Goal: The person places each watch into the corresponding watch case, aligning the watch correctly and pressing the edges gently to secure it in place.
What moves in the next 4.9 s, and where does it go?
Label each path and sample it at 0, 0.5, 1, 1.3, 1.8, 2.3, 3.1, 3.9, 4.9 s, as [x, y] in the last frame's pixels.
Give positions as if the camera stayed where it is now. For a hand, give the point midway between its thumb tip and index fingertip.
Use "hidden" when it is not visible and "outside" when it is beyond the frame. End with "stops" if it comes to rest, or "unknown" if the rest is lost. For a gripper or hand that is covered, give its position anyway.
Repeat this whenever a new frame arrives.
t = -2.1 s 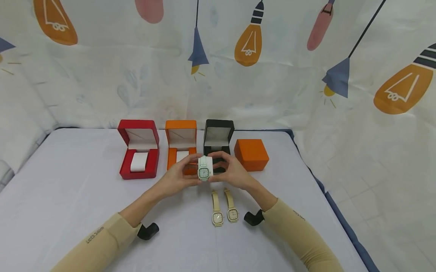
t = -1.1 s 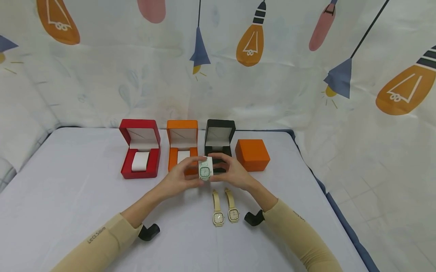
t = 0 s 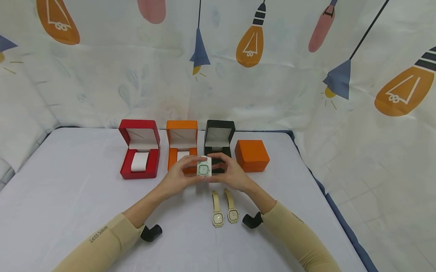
white-green watch on white cushion: [204, 168] [204, 168] [206, 168] [205, 168] [206, 168] [207, 168] [212, 163] [219, 154] [219, 155]
right hand: [200, 169] [200, 168] [201, 169] [201, 169] [203, 169] [202, 169] [207, 163] [214, 154] [214, 154]

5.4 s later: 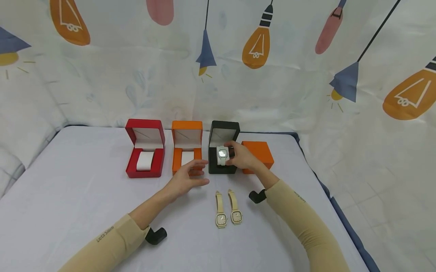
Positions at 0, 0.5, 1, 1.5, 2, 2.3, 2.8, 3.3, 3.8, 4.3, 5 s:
left hand: [201, 173] [201, 174] [201, 176] [200, 183] [194, 179] [189, 170] [183, 162] [182, 160] stops
right hand: [218, 155] [217, 157] [218, 157] [218, 156] [221, 155] [224, 159] [226, 169] [230, 177] [229, 181] [227, 184] [228, 187]

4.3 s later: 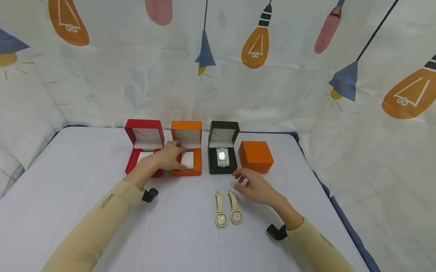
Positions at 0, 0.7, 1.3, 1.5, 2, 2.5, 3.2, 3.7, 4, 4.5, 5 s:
white watch cushion: [187, 159] [187, 159] [187, 158] [187, 157] [188, 157] [187, 156] [187, 153] stops
left hand: [179, 161] [179, 159] [179, 158] [180, 157] [180, 157] [180, 155] [180, 152] stops
right hand: [227, 184] [227, 187] [229, 188] [230, 190] [230, 195] [229, 199] [228, 203] [227, 206] [226, 206] [226, 213] [225, 209]

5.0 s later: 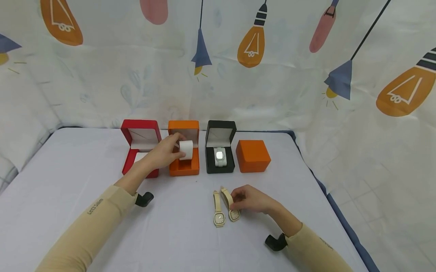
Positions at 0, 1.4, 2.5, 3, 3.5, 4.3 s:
white watch cushion: [186, 150] [190, 153] [193, 158] [196, 164] [201, 170] [206, 176]
beige wristwatch: [234, 214] [231, 209] [230, 193] [225, 187] [223, 183] [221, 180]
left hand: [177, 149] [181, 152] [182, 155] [186, 161] [190, 167] [197, 172]
right hand: [223, 209] [222, 200] [222, 185] [218, 181] [216, 176] [213, 173]

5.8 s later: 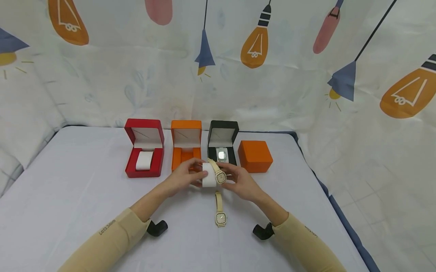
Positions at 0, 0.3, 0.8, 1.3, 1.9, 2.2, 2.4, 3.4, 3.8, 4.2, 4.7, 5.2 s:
beige wristwatch: [221, 177] [220, 176] [221, 173] [219, 173] [219, 172] [217, 172] [217, 171] [216, 168] stops

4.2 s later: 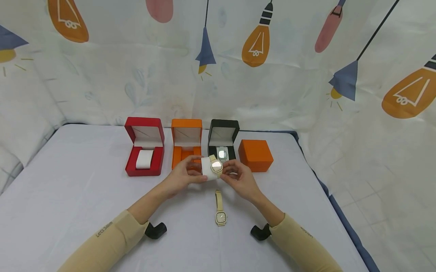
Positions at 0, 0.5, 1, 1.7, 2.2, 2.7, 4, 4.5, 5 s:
right hand: [215, 173] [213, 171] [211, 172] [210, 175] [208, 173] [207, 173] [202, 172] stops

